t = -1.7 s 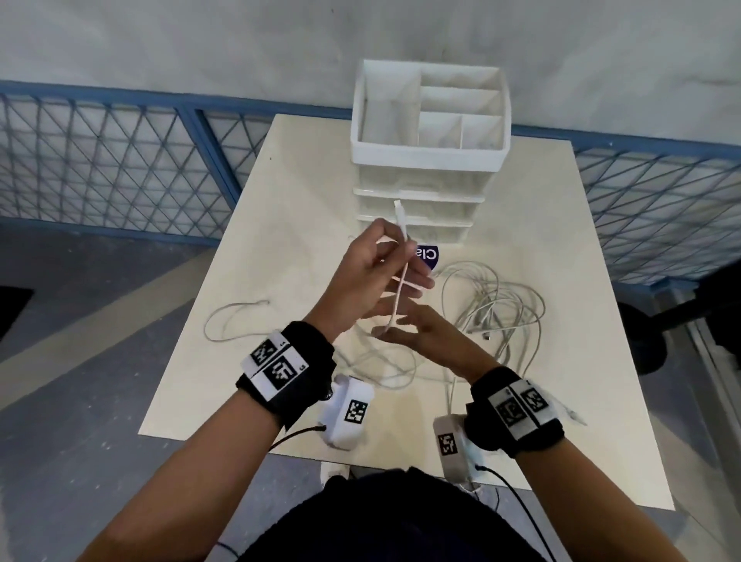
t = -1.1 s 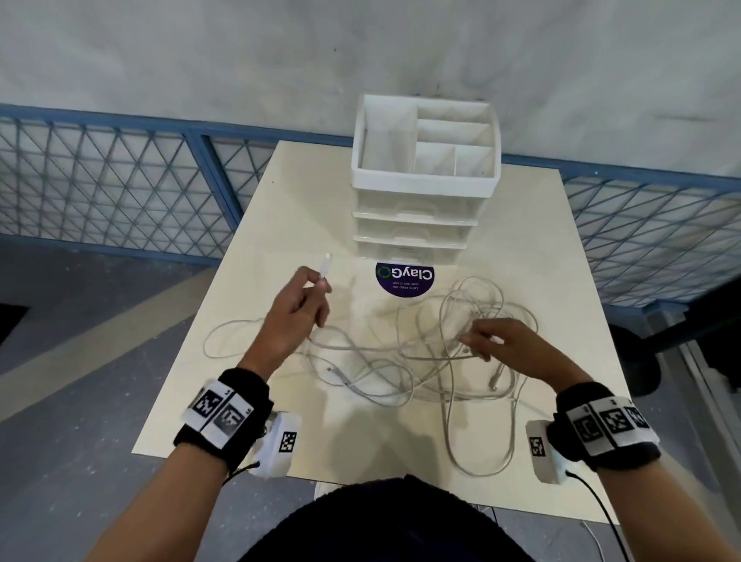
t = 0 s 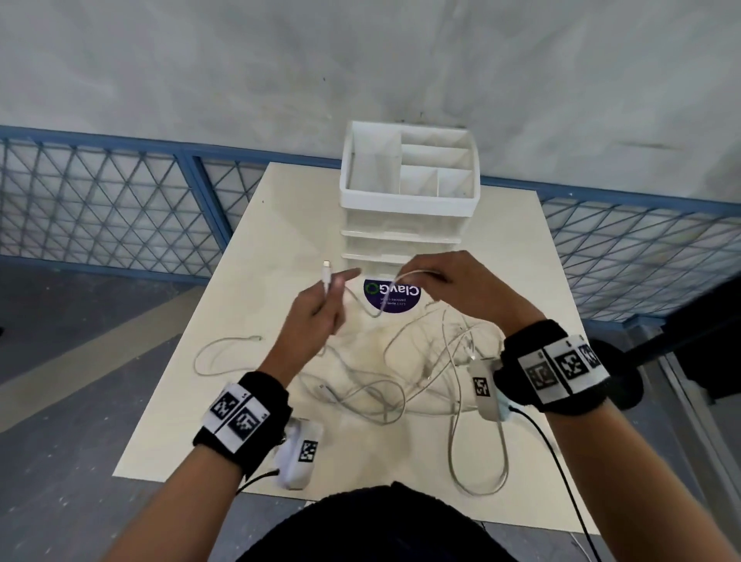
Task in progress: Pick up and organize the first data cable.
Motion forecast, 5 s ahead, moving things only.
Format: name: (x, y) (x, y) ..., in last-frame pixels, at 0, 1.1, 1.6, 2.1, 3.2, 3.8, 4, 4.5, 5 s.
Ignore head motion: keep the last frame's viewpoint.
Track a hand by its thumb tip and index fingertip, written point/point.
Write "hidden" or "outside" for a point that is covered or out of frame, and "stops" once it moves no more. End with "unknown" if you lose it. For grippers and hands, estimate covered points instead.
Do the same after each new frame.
white data cable: (382, 308) (341, 325) (358, 456) (264, 409) (349, 404) (367, 341) (355, 330) (350, 380) (345, 287)
white data cable: (399, 394) (399, 394) (399, 394) (348, 427) (385, 368) (380, 356) (384, 346) (371, 381) (384, 299)
left hand: (340, 277)/(359, 298) (319, 326)/(300, 354) (337, 453)/(317, 482) (320, 408)/(318, 426) (368, 322)/(387, 339) (329, 256)/(335, 285) (283, 239)/(290, 268) (386, 306)/(382, 332) (296, 294)/(289, 317)
right hand: (407, 274)/(398, 282) (493, 273)/(480, 277) (511, 429)/(506, 426) (370, 427)/(377, 416) (376, 380)/(383, 378) (382, 356)/(393, 382) (423, 328)/(441, 357) (397, 285)/(415, 314) (460, 278)/(475, 310)

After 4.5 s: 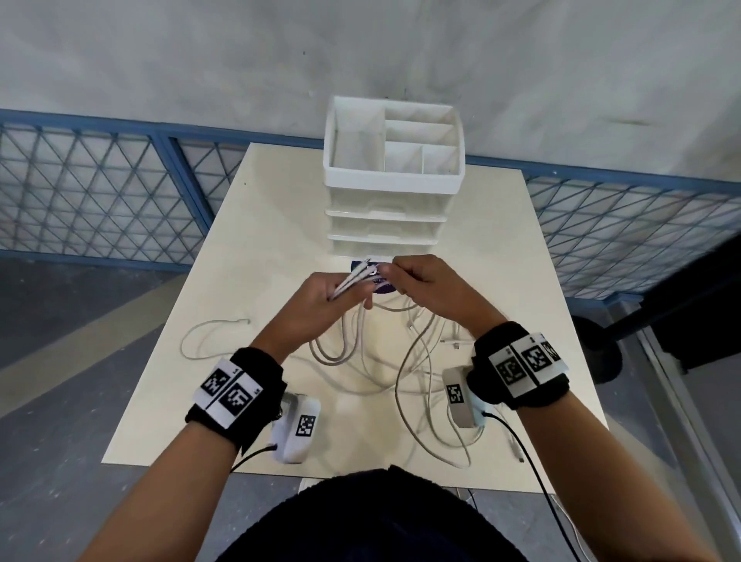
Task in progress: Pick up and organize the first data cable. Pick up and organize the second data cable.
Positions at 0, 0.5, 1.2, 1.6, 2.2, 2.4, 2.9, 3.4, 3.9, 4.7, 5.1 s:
white data cable: (338, 357) (331, 266) (379, 299) (329, 302) (389, 278) (373, 271) (369, 278) (373, 301) (383, 331) (268, 394) (268, 391)
white data cable: (353, 342) (371, 265) (390, 261) (379, 276) (411, 277) (412, 271) (395, 274) (405, 297) (429, 336) (418, 434) (413, 415)
white data cable: (448, 329) (448, 329) (448, 329) (448, 329) (448, 329) (448, 329) (448, 329) (448, 329) (448, 329) (448, 329) (414, 322)
left hand: (372, 283)/(369, 309) (281, 274)/(275, 297) (352, 242)/(348, 273) (301, 238)/(294, 270) (403, 289)/(404, 267) (383, 269)/(375, 293) (352, 274)/(340, 305) (337, 299)/(320, 328) (359, 329)/(335, 355) (396, 423)/(374, 429) (394, 413)/(372, 424)
right hand: (383, 262)/(401, 290) (445, 254)/(460, 286) (412, 259)/(438, 295) (449, 295)/(444, 313) (391, 282)/(405, 286) (408, 283)/(424, 294) (430, 277)/(424, 286) (454, 293)/(446, 300) (490, 339)/(485, 345) (458, 359)/(462, 366) (413, 321)/(405, 314)

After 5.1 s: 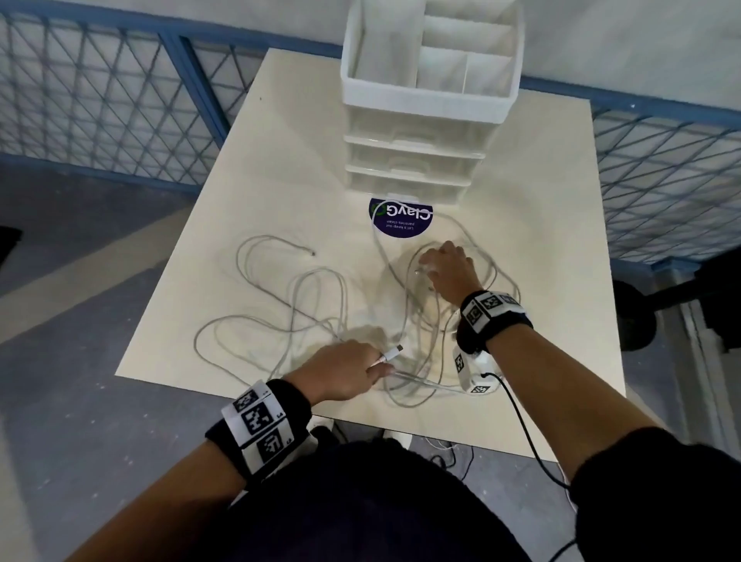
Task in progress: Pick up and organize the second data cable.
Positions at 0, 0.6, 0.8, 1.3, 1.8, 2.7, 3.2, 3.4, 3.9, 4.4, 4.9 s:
white data cable: (266, 330) (312, 292) (368, 303) (380, 320) (363, 256) (332, 253) (338, 307) (346, 306) (376, 145) (382, 217) (388, 149)
white data cable: (411, 377) (415, 350) (405, 338) (384, 326) (369, 259) (344, 253) (349, 306) (356, 304) (394, 164) (402, 221) (413, 178)
white data cable: (426, 276) (496, 269) (498, 271) (419, 320) (378, 264) (353, 262) (367, 292) (368, 290) (412, 192) (429, 222) (438, 205)
left hand: (395, 367)/(371, 375) (420, 292)/(404, 301) (421, 226)/(420, 253) (413, 214)/(431, 232) (320, 121)/(339, 160) (346, 108)/(347, 143) (398, 259)/(389, 248) (408, 241)/(392, 259) (326, 119)/(311, 171) (305, 211)/(294, 237) (314, 117)/(308, 152)
right hand: (430, 272)/(422, 263) (450, 194)/(450, 186) (439, 213)/(442, 194) (413, 229)/(435, 209) (399, 281)/(425, 307) (334, 290)/(329, 289) (418, 240)/(437, 278) (424, 203)/(440, 248) (437, 257)/(434, 278) (484, 244)/(501, 245) (503, 278)/(500, 260)

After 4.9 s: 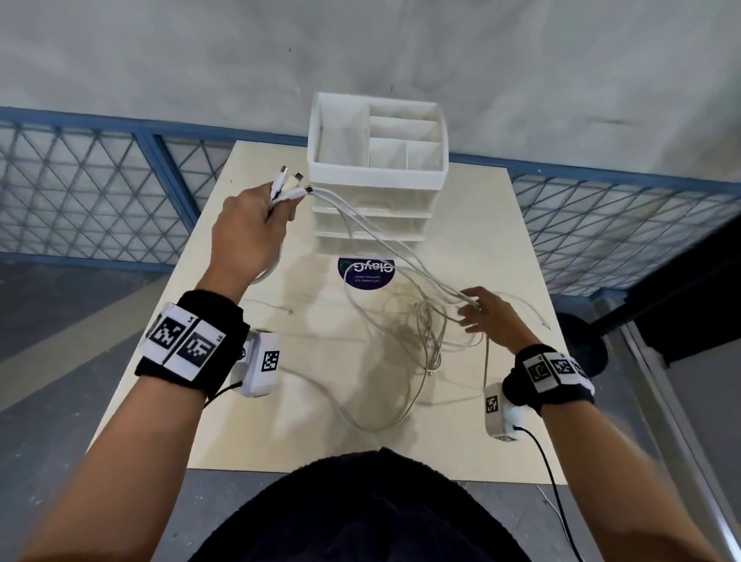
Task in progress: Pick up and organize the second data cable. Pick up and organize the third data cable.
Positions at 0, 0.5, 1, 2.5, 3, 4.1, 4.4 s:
white data cable: (353, 214) (338, 205) (375, 205) (370, 282) (335, 280) (336, 406) (336, 399)
white data cable: (376, 235) (361, 234) (380, 216) (379, 276) (375, 240) (378, 417) (378, 403)
white data cable: (399, 255) (395, 249) (382, 234) (392, 262) (395, 242) (402, 429) (402, 412)
left hand: (294, 193)/(289, 220) (271, 171)/(272, 195) (332, 185)/(333, 203) (389, 274)/(376, 279) (351, 230)/(330, 255) (357, 406)/(329, 413) (360, 388)/(329, 398)
right hand: (463, 314)/(457, 299) (468, 333)/(466, 325) (343, 276)/(346, 241) (399, 235)/(431, 265) (430, 237)/(451, 276) (450, 371)/(452, 369) (438, 355)/(437, 351)

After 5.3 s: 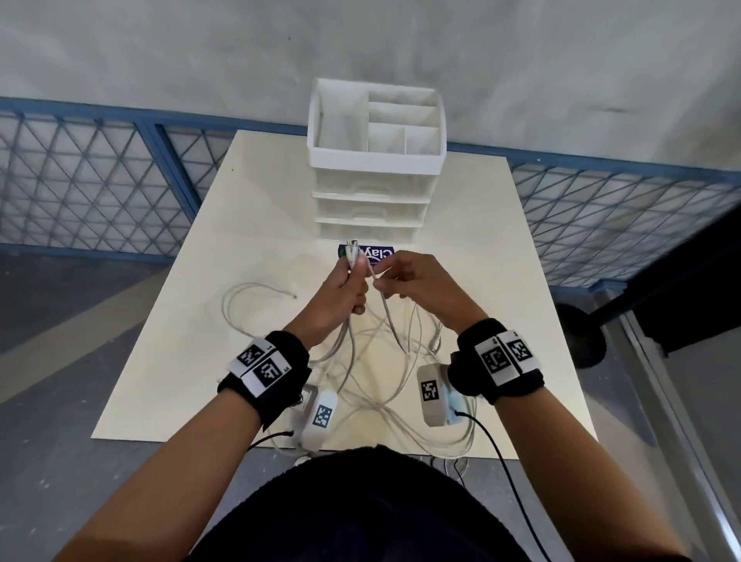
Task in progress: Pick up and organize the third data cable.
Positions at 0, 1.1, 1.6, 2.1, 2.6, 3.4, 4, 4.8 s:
white data cable: (345, 330) (338, 281) (338, 332) (369, 259) (371, 263) (365, 248) (377, 277) (375, 216)
white data cable: (350, 336) (346, 284) (343, 329) (380, 261) (382, 264) (378, 253) (390, 280) (389, 222)
white data cable: (350, 353) (357, 287) (349, 323) (391, 263) (396, 265) (396, 256) (405, 269) (403, 229)
white data cable: (391, 324) (370, 290) (353, 318) (402, 266) (409, 266) (415, 260) (422, 254) (415, 237)
left hand: (366, 255)/(367, 276) (272, 175)/(270, 199) (385, 283)/(366, 288) (338, 259)/(343, 248) (307, 274)/(307, 267) (279, 228)/(269, 227) (303, 284)/(284, 272) (331, 210)/(329, 222)
right hand: (376, 284)/(377, 273) (407, 316)/(435, 326) (389, 283)/(411, 287) (424, 283)/(451, 298) (438, 285)/(448, 287) (467, 287)/(455, 291) (476, 249)/(476, 267) (431, 276)/(462, 289)

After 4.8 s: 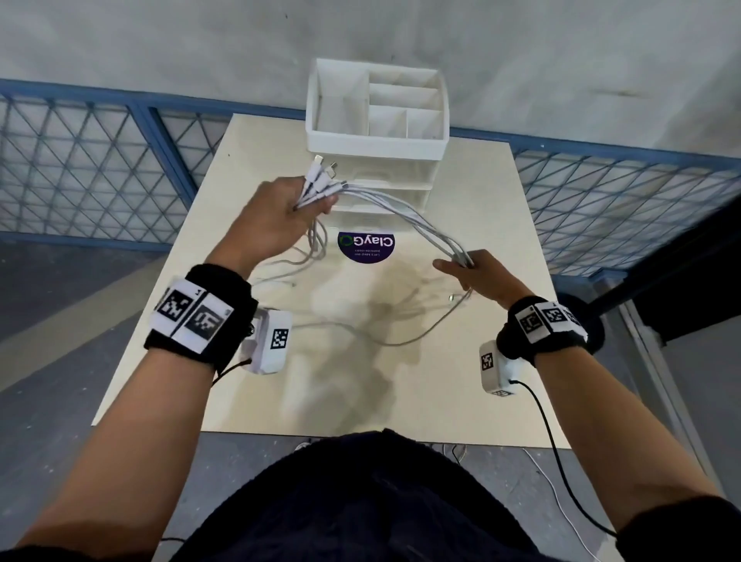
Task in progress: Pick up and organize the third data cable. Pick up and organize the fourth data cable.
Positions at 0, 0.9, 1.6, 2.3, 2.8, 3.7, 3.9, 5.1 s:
white data cable: (376, 202) (369, 205) (360, 220) (334, 198) (359, 231) (364, 277) (370, 270) (374, 295)
white data cable: (390, 209) (383, 212) (377, 227) (346, 215) (370, 242) (367, 277) (373, 270) (379, 297)
white data cable: (405, 216) (398, 219) (395, 233) (363, 220) (385, 247) (381, 274) (377, 273) (385, 294)
white data cable: (417, 224) (412, 227) (412, 239) (369, 231) (382, 258) (392, 271) (385, 273) (391, 290)
light grey data cable: (376, 341) (376, 341) (376, 341) (376, 341) (383, 358) (397, 298) (393, 289) (386, 309)
left hand: (331, 195)/(329, 208) (304, 191)/(297, 211) (279, 207)/(272, 222) (292, 177)/(282, 192) (333, 204)/(324, 217) (389, 216)/(395, 232) (373, 188)/(385, 211) (409, 253)/(380, 265)
right hand: (433, 264)/(464, 277) (464, 273)/(462, 280) (464, 278)/(471, 277) (470, 315)/(469, 310) (474, 349)/(464, 339) (390, 197)/(391, 186) (428, 176)/(376, 204) (403, 200)/(419, 230)

